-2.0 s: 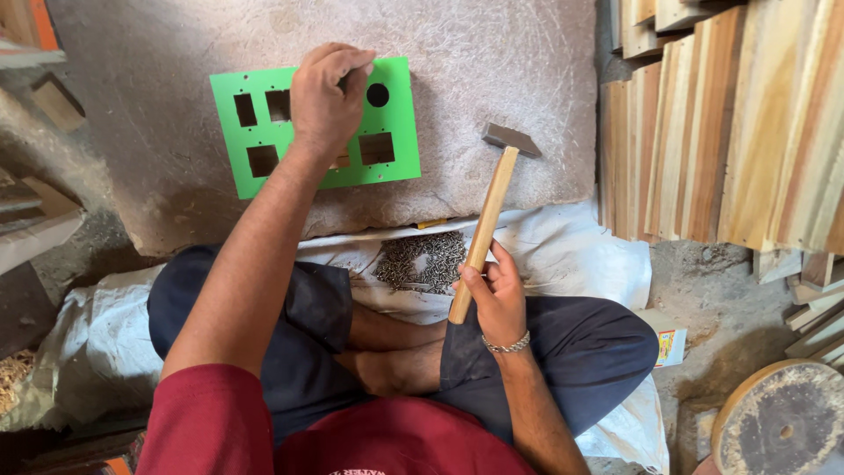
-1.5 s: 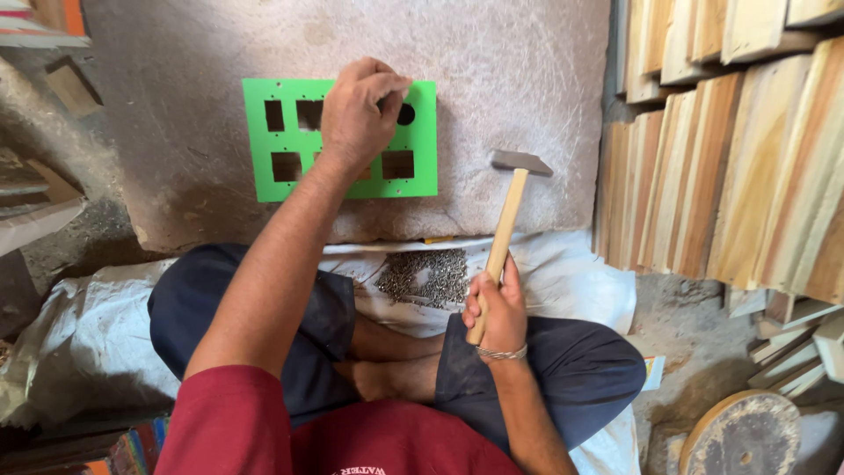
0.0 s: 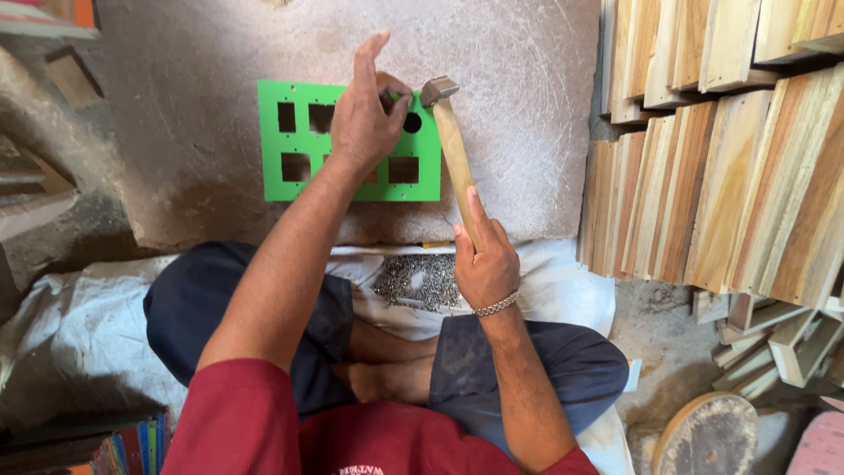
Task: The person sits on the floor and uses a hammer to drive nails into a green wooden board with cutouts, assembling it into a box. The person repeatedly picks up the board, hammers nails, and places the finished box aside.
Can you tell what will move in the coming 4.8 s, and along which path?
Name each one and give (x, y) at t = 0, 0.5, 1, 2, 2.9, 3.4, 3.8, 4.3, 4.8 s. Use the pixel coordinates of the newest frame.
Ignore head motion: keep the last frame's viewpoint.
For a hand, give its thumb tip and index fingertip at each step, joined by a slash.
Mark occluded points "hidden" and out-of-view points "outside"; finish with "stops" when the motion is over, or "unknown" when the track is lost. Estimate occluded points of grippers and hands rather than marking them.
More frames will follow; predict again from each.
hammer with wooden handle: (455, 156) (608, 261) (476, 212) (489, 253) (492, 235) (492, 231) (468, 214) (328, 127) (333, 109)
left hand: (405, 103)/(378, 35) (386, 96)/(379, 46) (389, 81)/(380, 46) (414, 298)/(409, 291) (284, 76)/(285, 66) (290, 73)/(290, 67) (289, 78)/(288, 72) (286, 76)/(225, 22) (286, 77)/(215, 21)
right hand: (458, 227)/(472, 186) (490, 233)/(529, 210) (463, 274)/(488, 248) (479, 286)/(492, 253) (480, 271)/(496, 239) (486, 267)/(497, 235) (446, 272)/(478, 231) (352, 200)/(352, 146) (352, 191)/(354, 137)

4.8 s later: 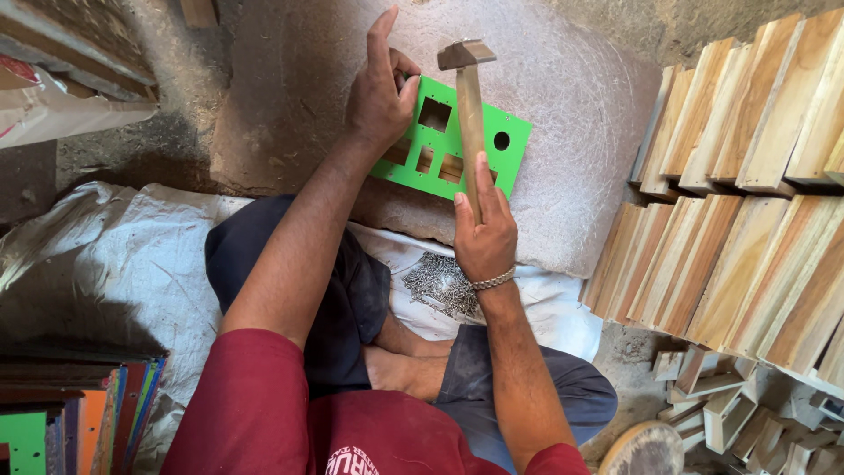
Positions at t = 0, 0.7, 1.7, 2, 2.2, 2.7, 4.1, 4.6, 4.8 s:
hammer with wooden handle: (471, 121) (742, 290) (482, 262) (553, 255) (530, 271) (505, 274) (504, 276) (535, 252) (532, 251)
wooden box with green cutout top: (447, 140) (447, 140) (459, 141) (450, 158) (449, 145) (430, 137) (472, 177) stops
left hand: (414, 77)/(388, 11) (391, 78)/(383, 19) (420, 119)/(399, 111) (406, 212)/(403, 211) (417, 162)/(402, 108) (470, 112)/(460, 98) (474, 212)/(490, 158) (476, 195)/(472, 148) (475, 195)/(468, 149)
right hand: (458, 196)/(481, 151) (606, 231)/(656, 216) (461, 302)/(493, 265) (520, 283)/(561, 257) (504, 300)/(538, 271) (487, 299)/(509, 269) (485, 301)/(509, 273) (513, 318)/(545, 288) (504, 314)/(534, 282)

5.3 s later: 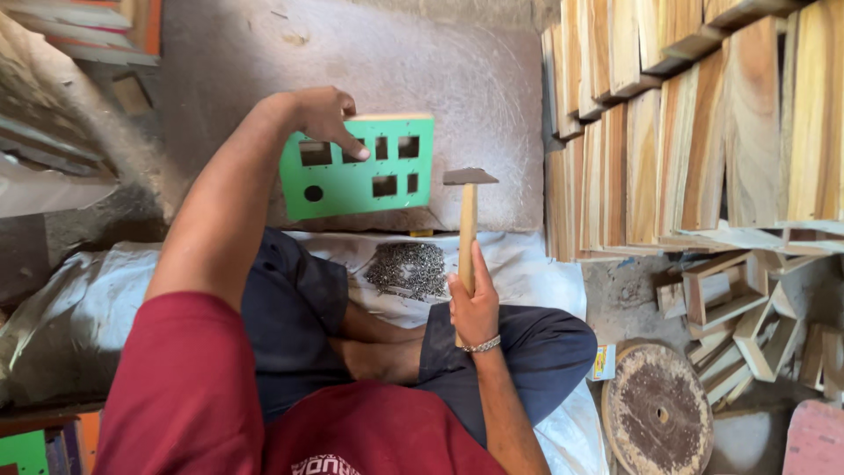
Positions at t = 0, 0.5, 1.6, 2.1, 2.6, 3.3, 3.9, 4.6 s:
hammer with wooden handle: (468, 235) (453, 233) (451, 240) (456, 233) (443, 202) (423, 146) (422, 146) (581, 184)
left hand: (358, 162)/(346, 119) (389, 263)/(393, 259) (374, 122)/(380, 115) (388, 113)/(389, 106) (391, 114)/(394, 111) (389, 113)/(373, 78) (390, 115)/(372, 79) (378, 113)/(365, 75)
right hand: (452, 274)/(477, 239) (444, 260)/(461, 230) (444, 263)/(458, 235) (447, 261)/(462, 234) (437, 250)/(455, 218) (425, 202)/(433, 162) (425, 205)/(433, 165) (513, 186)/(549, 149)

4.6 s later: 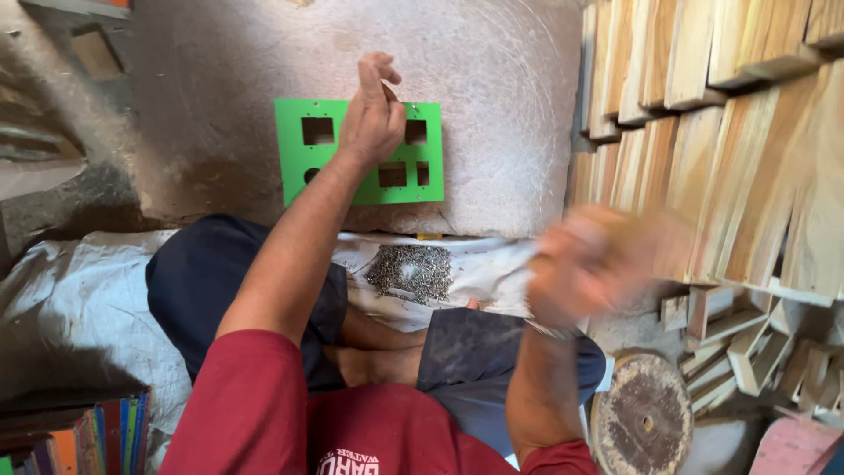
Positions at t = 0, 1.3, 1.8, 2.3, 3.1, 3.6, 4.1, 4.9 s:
hammer with wooden handle: (633, 240) (470, 246) (472, 244) (476, 241) (477, 234) (387, 170) (349, 145) (354, 132)
left hand: (393, 102)/(384, 57) (422, 297)/(423, 289) (421, 291)/(422, 287) (421, 265)/(424, 258) (312, 97)/(313, 92) (310, 98)/(303, 73) (307, 98)/(266, 52) (302, 98)/(253, 53)
right hand: (554, 227)/(600, 192) (459, 272)/(475, 241) (461, 270)/(475, 238) (464, 267)/(478, 236) (455, 271)/(486, 240) (385, 240)/(404, 195) (363, 208)/(365, 161) (364, 208)/(371, 159)

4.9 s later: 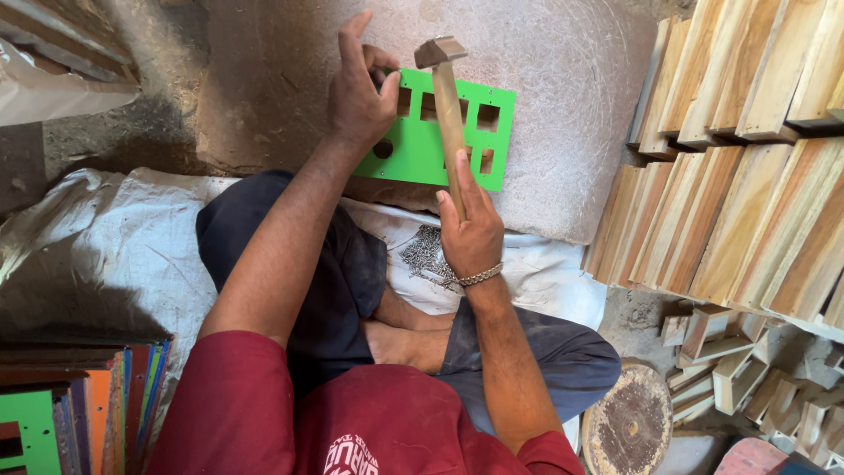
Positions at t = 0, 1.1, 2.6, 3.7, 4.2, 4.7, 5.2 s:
hammer with wooden handle: (451, 121) (502, 207) (517, 269) (485, 262) (503, 253) (521, 244) (523, 244)
open wooden box: hidden hidden hidden outside outside (418, 152) (447, 160)
left hand: (392, 75)/(364, 19) (382, 72)/(386, 40) outside outside (705, 459)/(714, 458) (467, 220)/(444, 209) (435, 124)/(438, 110)
right hand: (440, 197)/(463, 151) (474, 259)/(508, 231) (492, 282)/(520, 260) (466, 286)/(490, 259) (474, 274)/(501, 244) (498, 267)/(521, 245) (504, 267)/(525, 243)

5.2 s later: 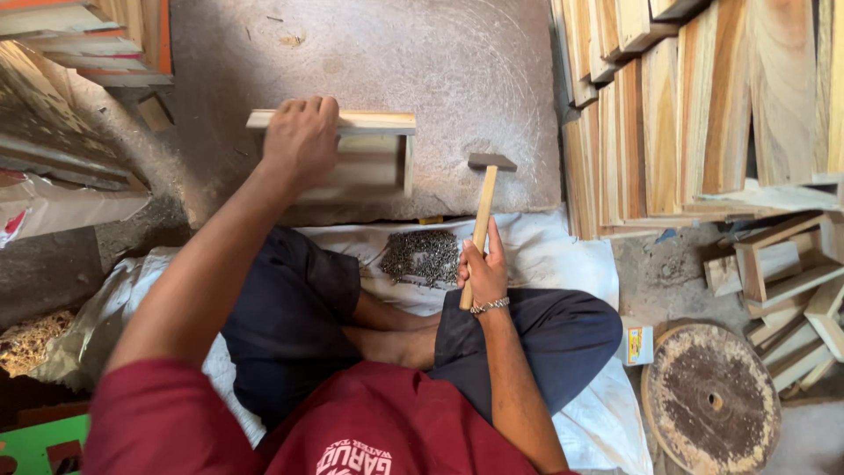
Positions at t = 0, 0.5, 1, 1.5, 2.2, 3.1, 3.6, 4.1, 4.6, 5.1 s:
hammer with wooden handle: (483, 218) (505, 161) (453, 217) (392, 205) (449, 206) (476, 216) (493, 211) (494, 205) (489, 189) (489, 189)
open wooden box: (338, 154) (338, 143) (333, 152) (381, 134) (397, 140) (381, 177) (381, 177) (381, 177) (373, 163) (374, 161)
green panel with cutouts: (46, 451) (46, 451) (46, 451) (46, 451) (46, 451) outside outside (342, 164) (355, 146) (331, 136)
left hand: (329, 133)/(326, 122) (330, 136)/(331, 128) (337, 157)/(326, 109) (337, 149)/(306, 123) (359, 155)/(343, 143) outside outside (382, 216)/(371, 193) (313, 144)/(298, 126) (296, 133)/(294, 121)
right hand: (466, 244)/(490, 218) (485, 244)/(514, 209) (445, 270)/(464, 231) (405, 286)/(414, 242) (436, 264)/(458, 225) (459, 243)/(468, 221) (477, 239)/(490, 219) (477, 239)/(502, 215) (434, 214)/(449, 170) (417, 188)/(414, 157)

